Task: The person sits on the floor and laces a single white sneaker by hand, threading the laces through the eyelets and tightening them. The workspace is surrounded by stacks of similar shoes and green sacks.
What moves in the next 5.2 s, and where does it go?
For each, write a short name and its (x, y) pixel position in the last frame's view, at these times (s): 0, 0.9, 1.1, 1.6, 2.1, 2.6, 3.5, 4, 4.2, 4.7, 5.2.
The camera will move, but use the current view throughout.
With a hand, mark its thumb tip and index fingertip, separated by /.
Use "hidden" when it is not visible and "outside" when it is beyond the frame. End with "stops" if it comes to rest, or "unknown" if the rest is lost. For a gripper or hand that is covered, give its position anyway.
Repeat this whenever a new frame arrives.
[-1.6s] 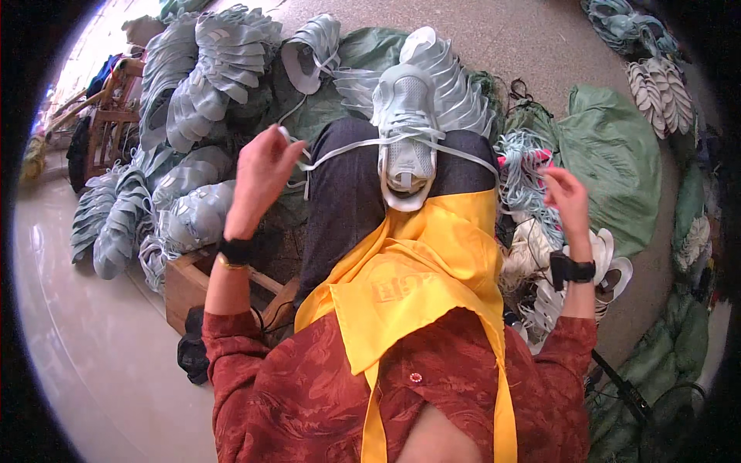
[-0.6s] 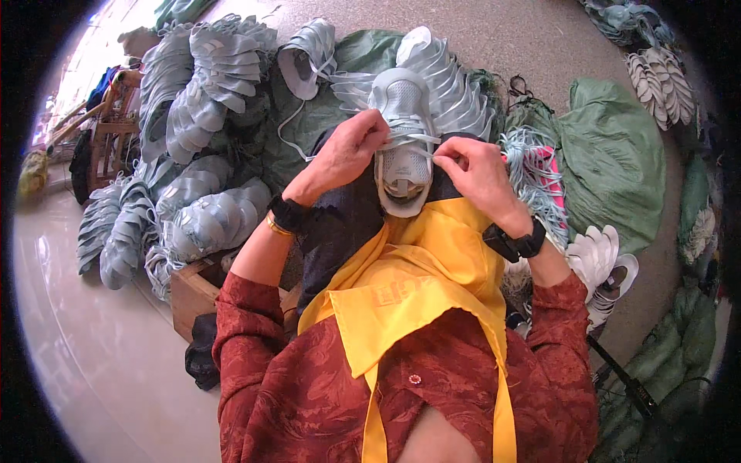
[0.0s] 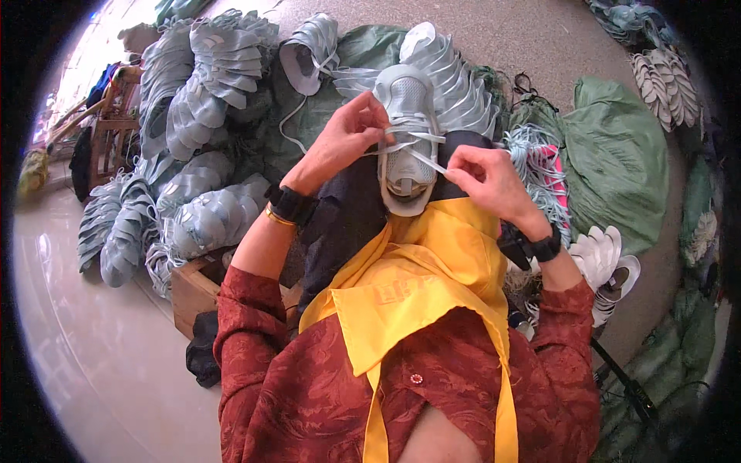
left hand: (385, 135)/(385, 122) (381, 123)/(379, 116) (381, 121)/(380, 113) (381, 128)/(380, 122) (390, 148)/(378, 144) (394, 153)/(378, 148) (367, 165)/(359, 163) (319, 183)/(307, 180) (329, 183)/(323, 180) (322, 111)/(313, 110) (414, 96)/(404, 88)
right hand: (452, 169)/(459, 171) (436, 173)/(442, 172) (428, 166)/(436, 165) (460, 173)/(468, 174) (450, 142)/(456, 133) (440, 134)/(436, 138) (440, 140)/(434, 128) (436, 154)/(438, 148) (437, 158)/(441, 154) (438, 167)/(441, 165) (472, 158)/(469, 157)

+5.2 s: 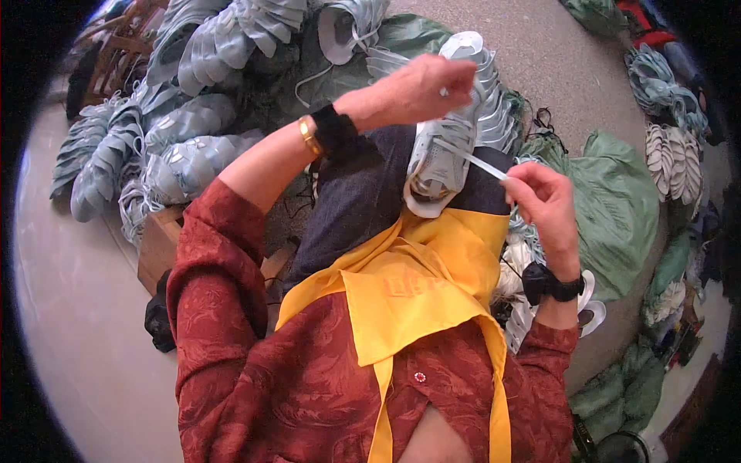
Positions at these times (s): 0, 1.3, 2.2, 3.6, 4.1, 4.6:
left hand: (466, 103)/(459, 92) (409, 136)/(412, 124) (426, 142)/(422, 138) (433, 141)/(430, 137) (435, 138)/(432, 131) (416, 132)/(420, 128)
right hand: (506, 181)/(503, 179) (453, 172)/(452, 168) (464, 150)/(464, 136) (457, 152)/(459, 144) (458, 151)/(460, 145) (507, 157)/(506, 158)

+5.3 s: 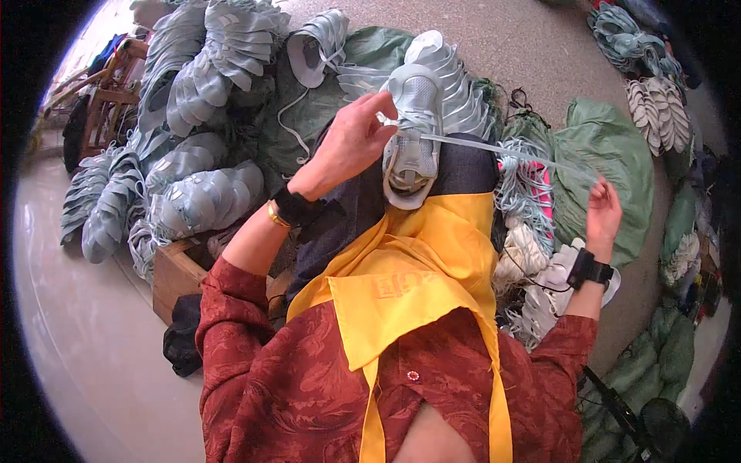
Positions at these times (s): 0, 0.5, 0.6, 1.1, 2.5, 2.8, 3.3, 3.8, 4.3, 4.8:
left hand: (394, 126)/(390, 118) (402, 120)/(404, 114) (391, 127)/(395, 122) (398, 151)/(394, 141) (411, 152)/(404, 147) (408, 156)/(401, 147) (401, 145)/(399, 139) (405, 142)/(403, 137) stops
right hand: (609, 187)/(606, 182) (563, 181)/(560, 180) (552, 172)/(549, 170) (442, 156)/(442, 151) (468, 143)/(467, 131) (427, 156)/(425, 150) (435, 146)/(441, 145) (435, 142)/(441, 141) (436, 139)/(438, 138) (433, 137)/(438, 131)

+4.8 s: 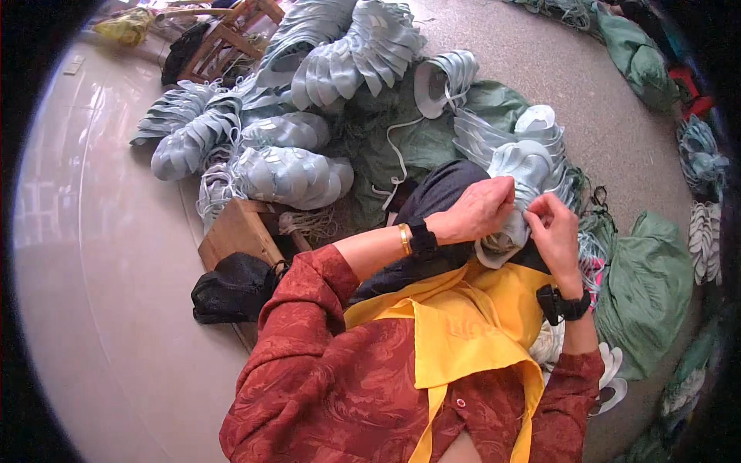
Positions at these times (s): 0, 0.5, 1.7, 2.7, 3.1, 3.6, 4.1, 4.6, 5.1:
left hand: (509, 206)/(508, 198) (505, 208)/(506, 202) (507, 202)/(508, 197) (314, 117)/(313, 113) (340, 137)/(341, 124) (494, 203)/(497, 196) (478, 197)/(474, 191) (397, 166)/(396, 161) (310, 127)/(303, 125)
right hand: (530, 212)/(535, 210) (527, 211)/(533, 209) (523, 207)/(528, 205) (531, 214)/(529, 209) (537, 231)/(542, 221) (548, 234)/(551, 232) (550, 242)/(553, 240) (614, 282)/(615, 278) (622, 312)/(623, 308)

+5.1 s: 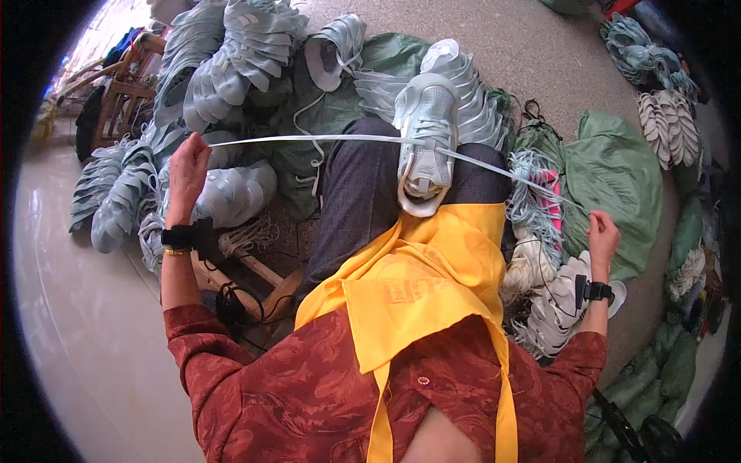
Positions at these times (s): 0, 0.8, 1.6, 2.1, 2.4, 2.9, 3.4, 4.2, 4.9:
pale blue-white shoelace: (427, 141) (426, 141) (428, 135) (429, 137) (429, 137) (432, 137) (431, 136) (430, 133) (423, 127)
left hand: (208, 147)/(201, 148) (220, 39)/(224, 34) (389, 160)/(383, 157) (394, 149)/(390, 148) (393, 144)/(391, 144) (401, 143)/(395, 141) (402, 142)/(394, 138) (411, 159)/(403, 144) (405, 157)/(404, 142)
right hand: (593, 216)/(592, 212) (599, 143)/(594, 138) (461, 154)/(464, 152) (457, 158)/(462, 153) (458, 161)/(462, 154) (467, 163)/(475, 162) (454, 162)/(461, 154) (456, 159)/(459, 155) (416, 152)/(417, 147)

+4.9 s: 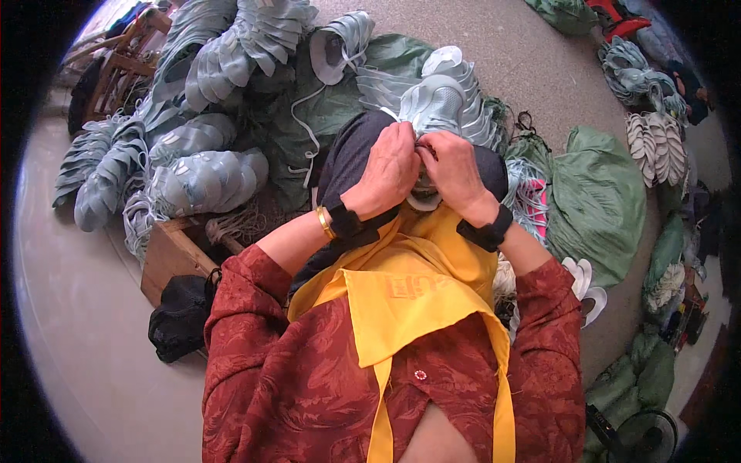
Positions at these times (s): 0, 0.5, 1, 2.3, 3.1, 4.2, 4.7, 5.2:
pale blue-white sneaker: (430, 130) (434, 142) (439, 142) (433, 142) stops
pale blue-white shoelace: (431, 125) (441, 147) (458, 136) (433, 146) (433, 145) (433, 150) stops
left hand: (410, 153)/(411, 138) (408, 148)/(408, 137) (427, 138)/(424, 130) (405, 141)/(399, 127) (415, 143)/(410, 138) (394, 142)/(392, 126) (394, 148)/(389, 144) (317, 154)/(317, 149)
right hand: (422, 148)/(423, 144) (503, 179)/(506, 186) (514, 132)/(509, 144) (464, 164)/(467, 158) (456, 153)/(455, 149) (486, 149)/(490, 149) (483, 176)/(484, 169) (527, 205)/(528, 199)

